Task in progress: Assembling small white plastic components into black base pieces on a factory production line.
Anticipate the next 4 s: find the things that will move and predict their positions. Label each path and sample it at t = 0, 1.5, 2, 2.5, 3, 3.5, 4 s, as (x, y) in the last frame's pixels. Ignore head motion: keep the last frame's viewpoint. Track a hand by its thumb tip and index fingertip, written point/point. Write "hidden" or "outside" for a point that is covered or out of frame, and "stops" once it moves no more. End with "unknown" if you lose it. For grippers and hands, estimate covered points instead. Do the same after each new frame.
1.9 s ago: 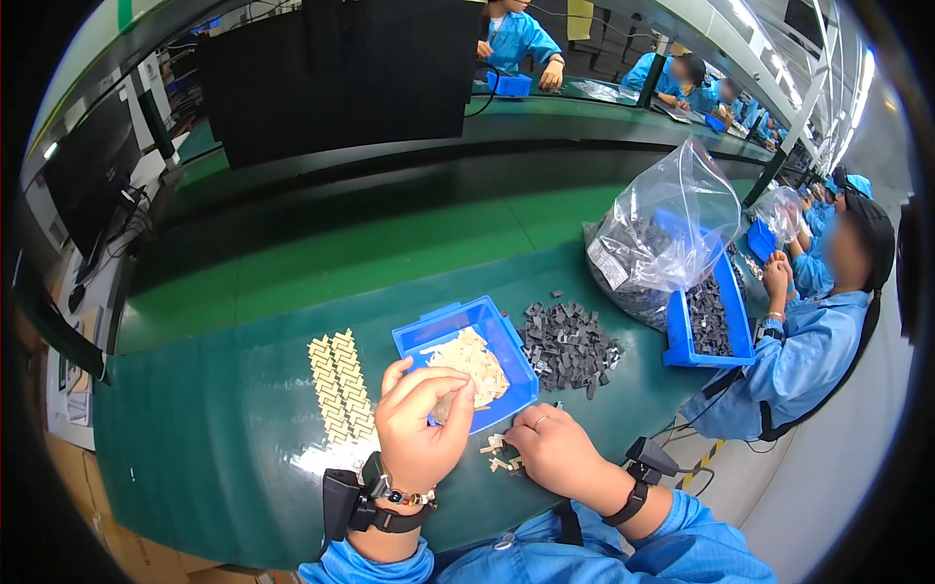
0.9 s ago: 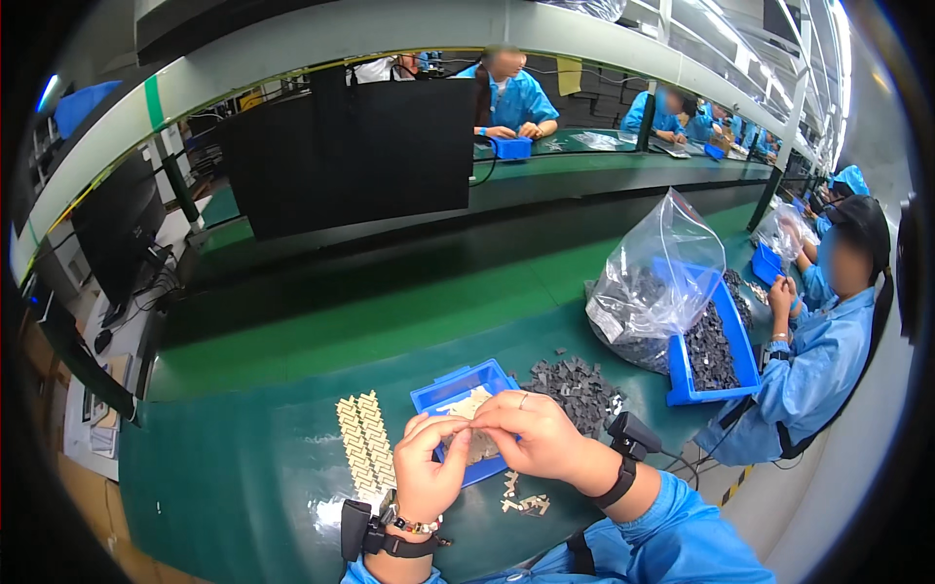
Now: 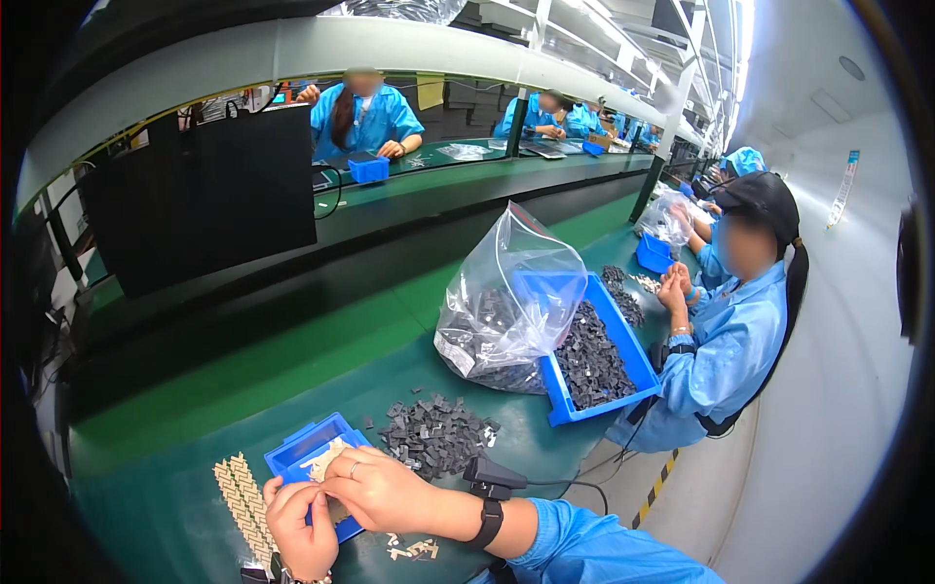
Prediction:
left hand: (320, 496)/(322, 488) (311, 493)/(314, 486) (312, 489)/(314, 481) (317, 496)/(320, 485) (319, 499)/(324, 490) (335, 499)/(339, 498) (332, 501)/(335, 500)
right hand: (342, 497)/(327, 486) (345, 483)/(344, 476) (346, 485)/(328, 470) (342, 497)/(334, 489) (343, 496)/(335, 491) (351, 498)/(341, 493) (352, 503)/(343, 497)

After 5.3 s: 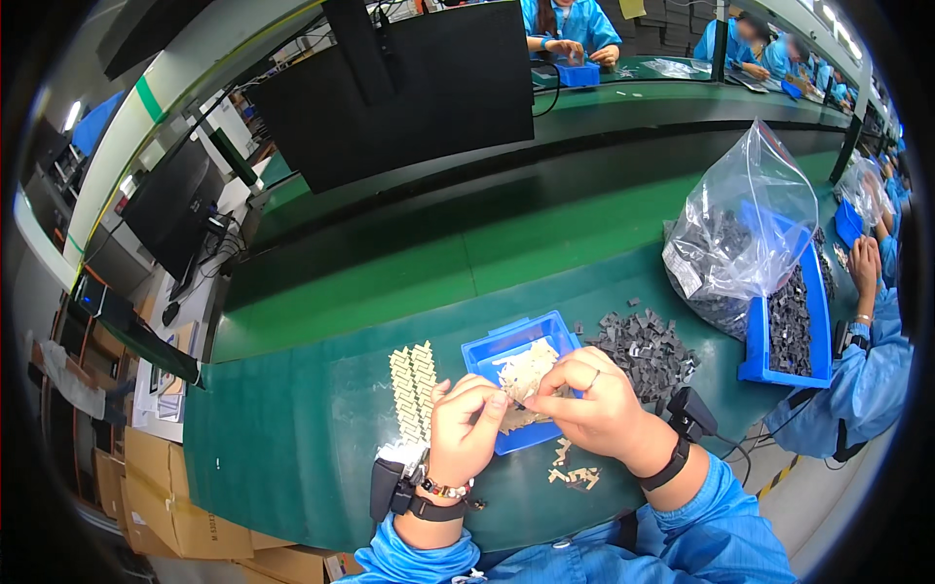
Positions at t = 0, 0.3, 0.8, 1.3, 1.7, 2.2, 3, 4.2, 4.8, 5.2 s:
small cream-backed adhesive component: (519, 404) (521, 403) (530, 393) (604, 326) (611, 283) (616, 220) (558, 319) (539, 379) stops
left hand: (509, 396)/(505, 406) (509, 405)/(507, 412) (517, 405)/(520, 400) (498, 389)/(499, 394) (503, 383)/(501, 392) (509, 386)/(504, 380) (520, 402)/(514, 397) stops
right hand: (543, 408)/(531, 403) (542, 404)/(537, 402) (538, 401)/(542, 394) (608, 342)/(606, 333) (636, 301)/(616, 287) (594, 301)/(605, 229) (534, 390)/(555, 322) (542, 390)/(541, 387) (537, 391)/(537, 386) (534, 396)/(537, 389)

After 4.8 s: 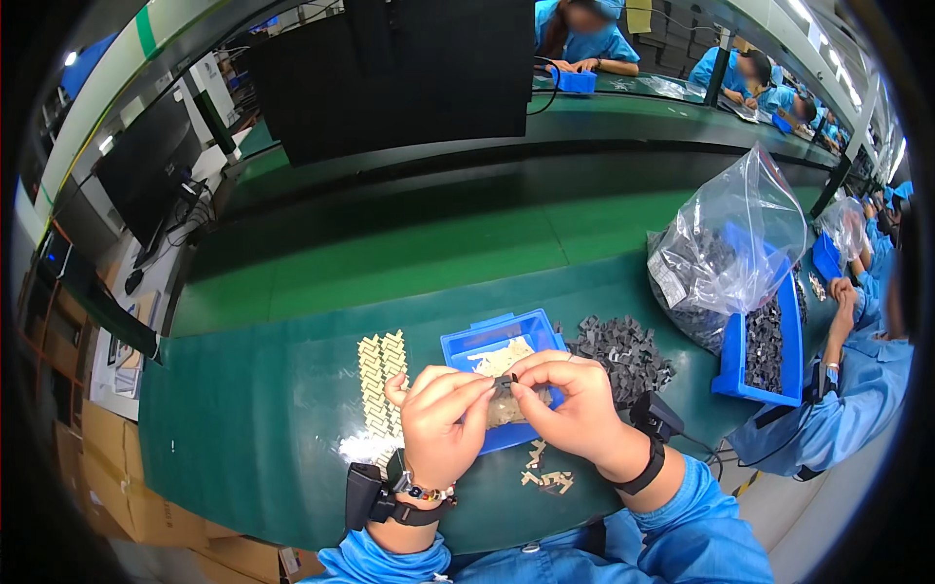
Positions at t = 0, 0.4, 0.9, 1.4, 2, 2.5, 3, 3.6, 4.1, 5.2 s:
small cream-backed adhesive component: (513, 378) (513, 379) (511, 427) hidden hidden hidden hidden hidden hidden hidden
small black plastic base piece: (503, 385) (502, 386) (507, 425) (471, 434) hidden hidden hidden hidden hidden hidden
small cream-backed adhesive component: hidden hidden hidden hidden hidden hidden (563, 476) (584, 465) hidden hidden
left hand: (487, 390)/(489, 387) (490, 394)/(491, 391) (511, 440)/(492, 422) (480, 451)/(464, 411) (475, 470)/(467, 424) (444, 388)/(448, 394) (481, 392)/(481, 401) (499, 398)/(497, 401) (457, 377)/(454, 366) (439, 374)/(443, 364)
right hand: (516, 390)/(516, 385) (512, 395)/(515, 388) (520, 434)/(528, 421) (497, 456)/(488, 448) (611, 446)/(614, 444) (766, 376)/(767, 357) (570, 487)/(572, 471) (584, 470)/(581, 463) (458, 368)/(450, 356) (459, 385)/(450, 376)

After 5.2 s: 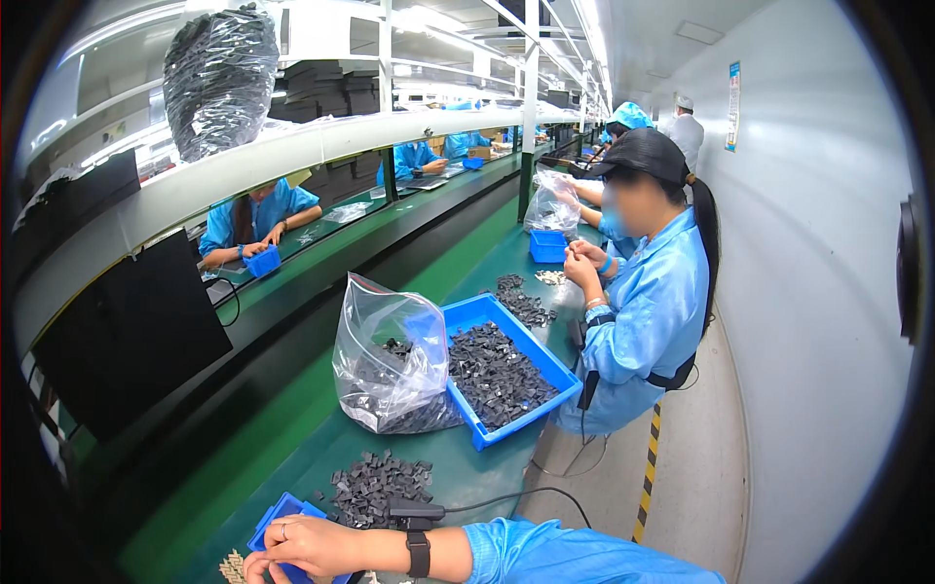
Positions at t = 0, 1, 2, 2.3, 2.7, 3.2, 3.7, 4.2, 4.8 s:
small cream-backed adhesive component: hidden hidden (288, 550) (286, 550) (308, 549) stops
left hand: (271, 565)/(269, 557) (277, 568)/(278, 562) (294, 558)/(290, 557) (288, 559)/(286, 558) (306, 560)/(306, 559) stops
right hand: (282, 565)/(273, 562) (301, 569)/(282, 558) outside outside (311, 544)/(299, 538) (315, 553)/(307, 550) stops

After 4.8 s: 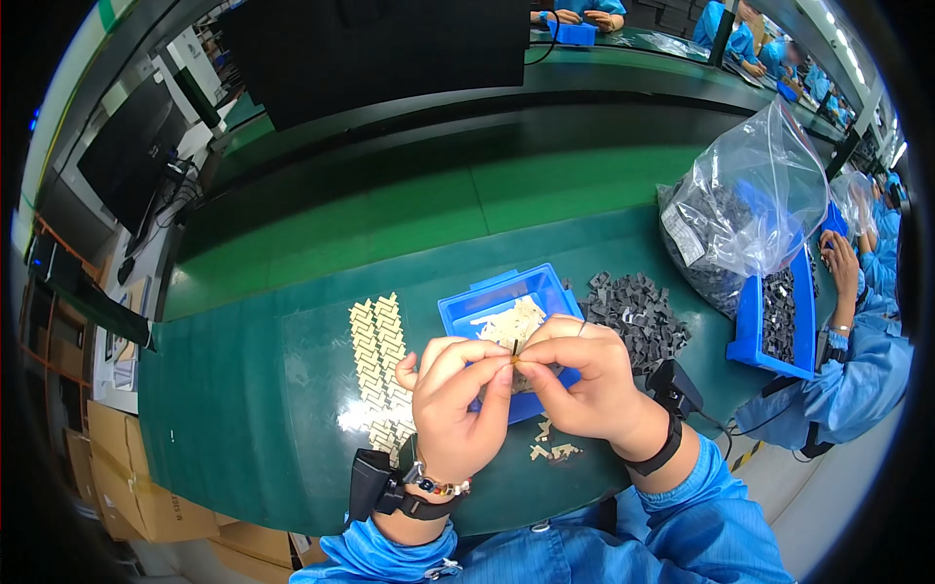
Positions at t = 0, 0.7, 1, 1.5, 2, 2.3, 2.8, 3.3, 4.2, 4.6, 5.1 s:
small cream-backed adhesive component: (514, 352) (533, 333) (509, 342) (502, 350) (500, 359) (666, 334) (692, 306) (529, 315) (518, 349) stops
small black plastic base piece: hidden hidden hidden hidden hidden hidden (683, 338) (524, 359) (508, 353) stops
left hand: (506, 369)/(507, 364) (479, 359)/(486, 355) (507, 376)/(508, 359) (494, 369)/(497, 360) (490, 378)/(491, 362) (487, 374)/(496, 355) (481, 382)/(505, 360) (513, 369)/(516, 350) (486, 360)/(492, 354) stops
right hand: (524, 369)/(522, 363) (544, 338)/(544, 336) (526, 367)/(522, 355) (526, 366)/(522, 351) (525, 368)/(524, 362) (660, 361)/(668, 336) (686, 343)/(694, 308) (541, 369)/(531, 316) (523, 359)/(520, 356) stops

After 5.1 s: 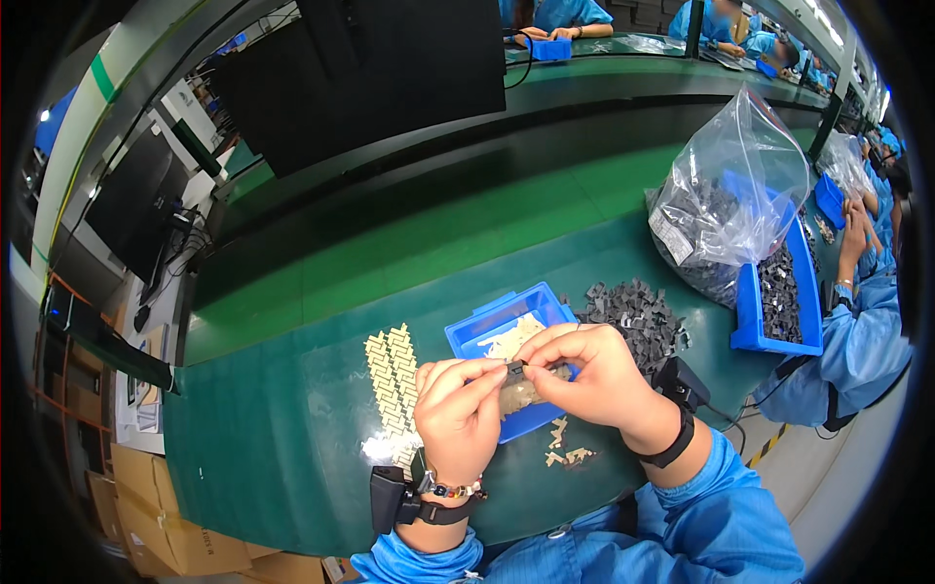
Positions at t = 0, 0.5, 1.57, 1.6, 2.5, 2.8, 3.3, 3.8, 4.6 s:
small cream-backed adhesive component: (520, 364) (526, 364) (536, 373) (537, 373) (528, 387) hidden hidden hidden hidden
small black plastic base piece: (514, 372) (516, 373) (524, 384) (524, 384) (522, 391) (514, 419) hidden hidden hidden
left hand: (493, 378)/(499, 370) (500, 381)/(505, 372) (504, 392)/(508, 384) (505, 392)/(508, 385) (515, 405)/(505, 393) (504, 421)/(493, 396) (506, 435)/(484, 376) (487, 419)/(478, 385) (505, 372)/(500, 364)
right hand: (530, 376)/(525, 371) (531, 377)/(528, 371) (535, 386)/(535, 386) (535, 387)/(535, 385) (532, 411)/(531, 382) (528, 421)/(528, 411) (516, 445)/(499, 423) (739, 338)/(739, 334) (603, 461)/(595, 445)

